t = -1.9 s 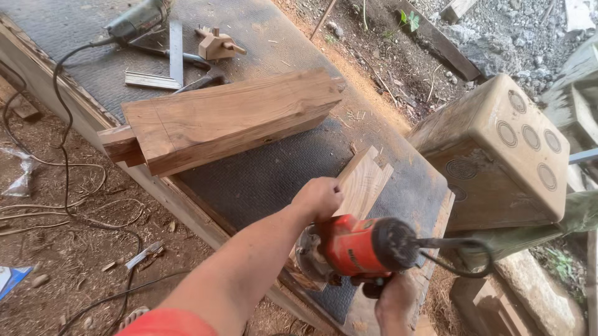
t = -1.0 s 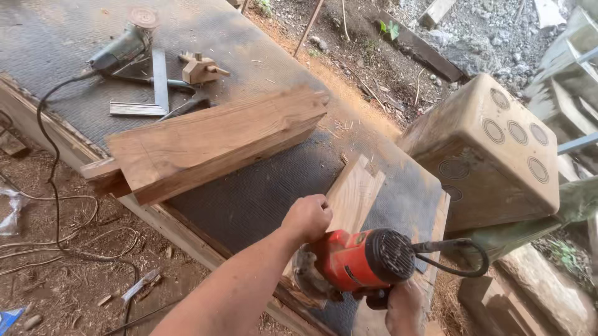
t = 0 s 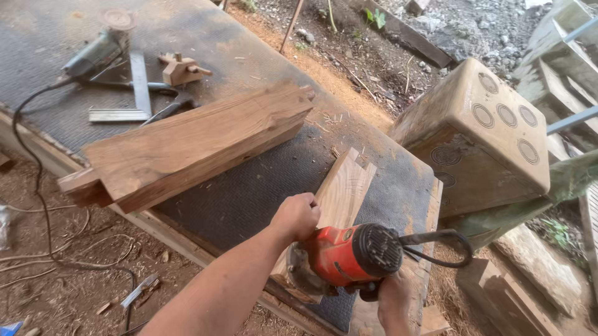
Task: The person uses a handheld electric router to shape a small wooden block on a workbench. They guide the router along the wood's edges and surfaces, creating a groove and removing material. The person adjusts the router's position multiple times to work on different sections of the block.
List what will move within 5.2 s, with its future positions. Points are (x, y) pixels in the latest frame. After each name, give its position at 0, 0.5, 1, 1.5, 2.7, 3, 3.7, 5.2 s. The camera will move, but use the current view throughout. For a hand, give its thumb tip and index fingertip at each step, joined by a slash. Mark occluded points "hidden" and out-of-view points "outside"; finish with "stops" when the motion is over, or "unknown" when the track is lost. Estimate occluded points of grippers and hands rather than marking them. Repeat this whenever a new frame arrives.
red and black electric router: (343, 256) (345, 258) (341, 265) (350, 264) (340, 267) (341, 263) (343, 267) (351, 268)
right hand: (387, 267)/(377, 269) (392, 266)/(381, 269) (388, 265)/(374, 266) (386, 244)/(378, 243) (386, 262)/(374, 263) (385, 268)/(374, 268) (391, 274)/(384, 270) (384, 251)/(375, 253)

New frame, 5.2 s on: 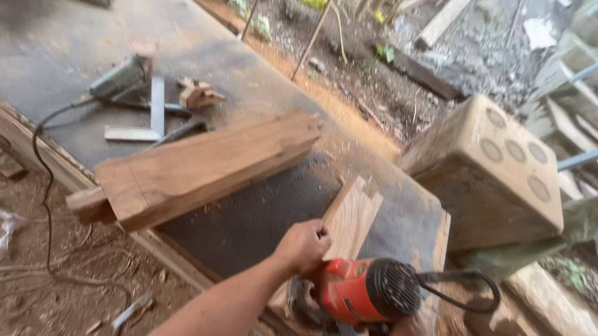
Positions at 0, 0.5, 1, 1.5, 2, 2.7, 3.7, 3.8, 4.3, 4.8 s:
red and black electric router: (353, 291) (347, 289) (352, 282) (351, 283) (356, 287) (356, 286) (349, 289) (348, 283) (348, 287) (348, 272)
right hand: (389, 276)/(379, 276) (394, 284)/(382, 287) (402, 288)/(389, 292) (391, 281)/(383, 281) (406, 298)/(395, 296) (401, 289)/(391, 288) (397, 294)/(388, 293) (397, 302)/(387, 300) (400, 295)/(387, 297) (402, 295)/(392, 295)

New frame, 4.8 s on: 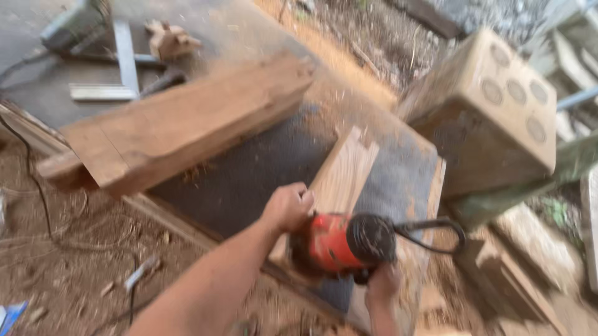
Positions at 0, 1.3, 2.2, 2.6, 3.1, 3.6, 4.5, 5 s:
red and black electric router: (338, 244) (347, 254) (354, 253) (354, 253) (346, 250) (354, 252) (344, 252) (356, 252)
left hand: (314, 201)/(306, 207) (314, 198)/(309, 206) (315, 200)/(312, 204) (316, 201)/(312, 206) (313, 199)/(310, 205) (315, 198)/(313, 203) (309, 205)/(305, 208) (316, 198)/(316, 199)

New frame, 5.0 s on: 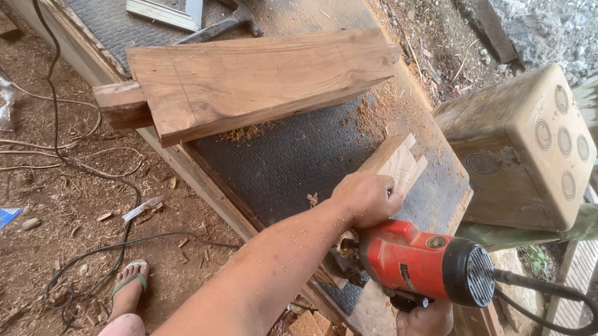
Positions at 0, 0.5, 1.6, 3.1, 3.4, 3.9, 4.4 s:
red and black electric router: (409, 262) (406, 260) (401, 246) (414, 259) (418, 262) (417, 257) (402, 257)
left hand: (398, 197)/(389, 196) (398, 195)/(383, 196) (410, 189)/(395, 190) (405, 190)/(390, 197) (409, 189)/(395, 194) (407, 185)/(390, 193) (399, 188)/(384, 193)
right hand: (440, 277)/(424, 274) (437, 276)/(422, 274) (453, 250)/(440, 248) (452, 283)/(450, 278) (451, 286)/(448, 281) (443, 283)/(443, 276) (419, 285)/(424, 282)

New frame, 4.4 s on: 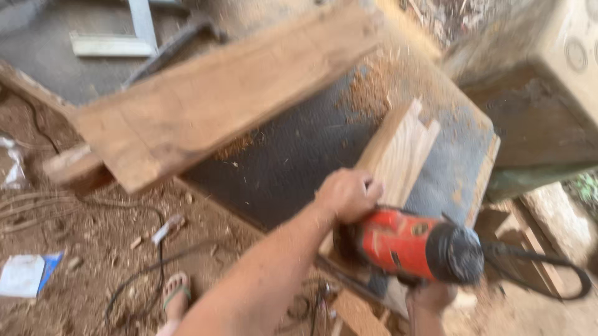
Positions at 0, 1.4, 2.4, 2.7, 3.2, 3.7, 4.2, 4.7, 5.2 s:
red and black electric router: (405, 246) (421, 249) (424, 254) (425, 254) (424, 255) (422, 254) (401, 249) (402, 247) (401, 238)
right hand: (429, 265)/(434, 260) (455, 262)/(455, 251) (451, 260)/(452, 249) (449, 259)/(451, 249) (449, 260)/(451, 251) (443, 263)/(446, 252) (436, 264)/(439, 255) (447, 264)/(445, 257) (456, 248)/(444, 248)

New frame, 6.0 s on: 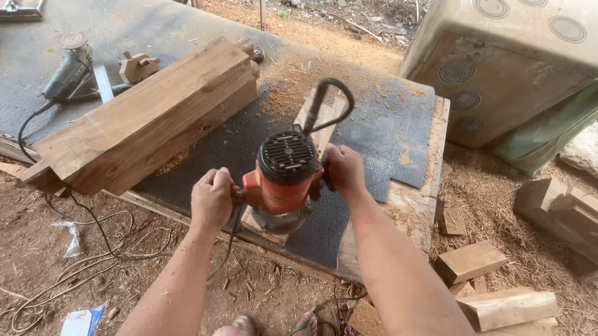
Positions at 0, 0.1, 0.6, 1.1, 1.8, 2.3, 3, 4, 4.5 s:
red and black electric router: (282, 187) (280, 185) (279, 181) (279, 178) (274, 181) (272, 185) (269, 186) (260, 180) (263, 183)
left hand: (225, 171)/(232, 186) (223, 172)/(231, 188) (223, 188)/(230, 199) (226, 202)/(236, 211) (223, 207)/(233, 211) (221, 213)/(231, 219) (216, 214)/(229, 220) (215, 213)/(224, 218) (214, 214)/(228, 221)
right hand: (330, 150)/(326, 164) (326, 145)/(325, 157) (314, 132)/(313, 150) (300, 123)/(303, 139) (302, 127)/(302, 141) (298, 131)/(299, 144) (296, 134)/(296, 146) (291, 125)/(291, 138) (290, 128)/(290, 139)

